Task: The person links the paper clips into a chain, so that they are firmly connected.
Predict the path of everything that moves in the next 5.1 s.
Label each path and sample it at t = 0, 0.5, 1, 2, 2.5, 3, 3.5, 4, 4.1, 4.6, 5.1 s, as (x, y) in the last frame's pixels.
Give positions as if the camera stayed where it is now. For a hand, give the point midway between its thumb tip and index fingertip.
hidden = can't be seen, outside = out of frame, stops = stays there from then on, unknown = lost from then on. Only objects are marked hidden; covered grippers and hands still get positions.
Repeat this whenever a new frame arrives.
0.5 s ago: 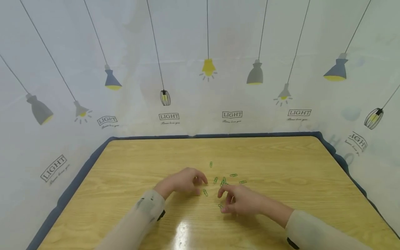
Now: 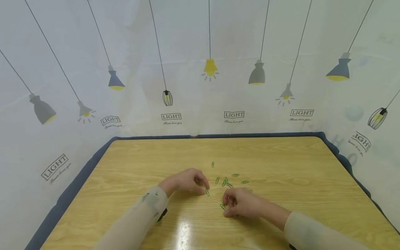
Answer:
green paper clip: (207, 192) (208, 193) (208, 193) (209, 193) (211, 182) (218, 173) (221, 161) (222, 162) (221, 163) (223, 164) (221, 166)
green paper clip: (223, 207) (220, 211) (221, 215) (221, 215) (228, 184) (229, 176) (230, 162) (225, 165) stops
left hand: (207, 188) (207, 188) (206, 188) (206, 188) (212, 177) (218, 165) (220, 158) (221, 161) stops
right hand: (223, 207) (223, 209) (224, 210) (223, 212) (226, 181) (229, 166) (230, 160) (227, 163) stops

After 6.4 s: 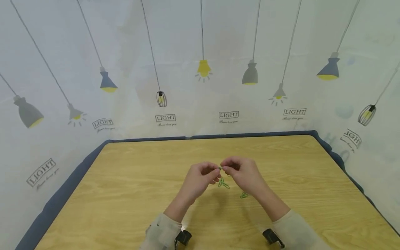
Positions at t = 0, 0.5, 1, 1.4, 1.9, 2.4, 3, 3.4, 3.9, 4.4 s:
green paper clip: (221, 168) (215, 170) (213, 171) (217, 170) (219, 171) (216, 169) (217, 170) (220, 170) stops
green paper clip: (243, 194) (243, 194) (244, 192) (244, 192) (245, 192) (245, 190) (239, 164) (233, 158) (223, 161) (222, 165)
left hand: (220, 168) (213, 168) (212, 169) (214, 169) (216, 169) (214, 168) (215, 169) (218, 168) stops
right hand: (222, 165) (234, 174) (243, 186) (243, 187) (244, 188) (245, 186) (237, 162) (232, 155) (225, 159) (223, 164)

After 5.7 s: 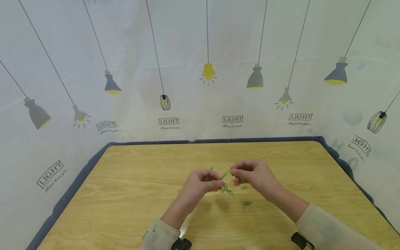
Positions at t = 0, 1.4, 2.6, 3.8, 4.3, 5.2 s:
green paper clip: (244, 188) (244, 188) (244, 188) (244, 188) (244, 188) (239, 152)
left hand: (222, 178) (226, 168) (219, 168) (220, 169) (221, 170) (225, 163)
right hand: (230, 168) (227, 168) (238, 170) (243, 185) (244, 184) (236, 153)

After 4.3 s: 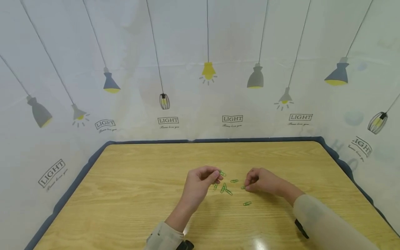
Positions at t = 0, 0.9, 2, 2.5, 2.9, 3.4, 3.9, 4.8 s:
green paper clip: (223, 174) (227, 167) (222, 164) (224, 165) (224, 165) (226, 164) (223, 170) hidden
green paper clip: (243, 188) (239, 152) (225, 162) (226, 165) (228, 165) (228, 160) (227, 163) (225, 163)
left hand: (220, 170) (224, 163) (222, 161) (223, 163) (222, 162) (226, 163) (224, 161) (222, 161)
right hand: (243, 184) (236, 152) (226, 159) (227, 162) (229, 163) (229, 158) (228, 161) (242, 200)

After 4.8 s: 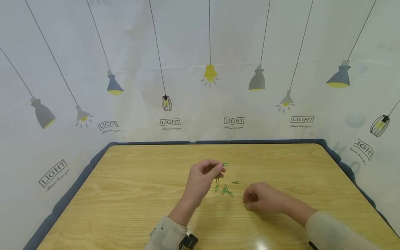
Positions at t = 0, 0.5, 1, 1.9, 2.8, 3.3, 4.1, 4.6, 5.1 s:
green paper clip: (246, 205) (246, 204) (232, 166) (229, 163) (232, 163) (229, 165) stops
right hand: (243, 202) (241, 201) (232, 167) (229, 159) (233, 160) (232, 162) (229, 175) (236, 178) (235, 182)

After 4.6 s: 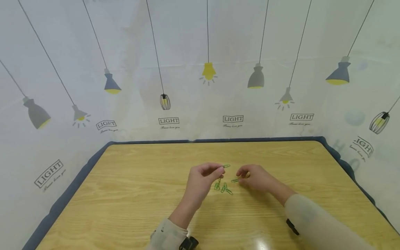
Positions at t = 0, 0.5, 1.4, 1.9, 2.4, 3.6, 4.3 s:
green paper clip: (234, 181) (234, 183) (227, 161) (232, 165) (233, 159) (220, 166) (223, 169)
right hand: (236, 177) (234, 180) (226, 159) (231, 158) (231, 153) (222, 162) (224, 165)

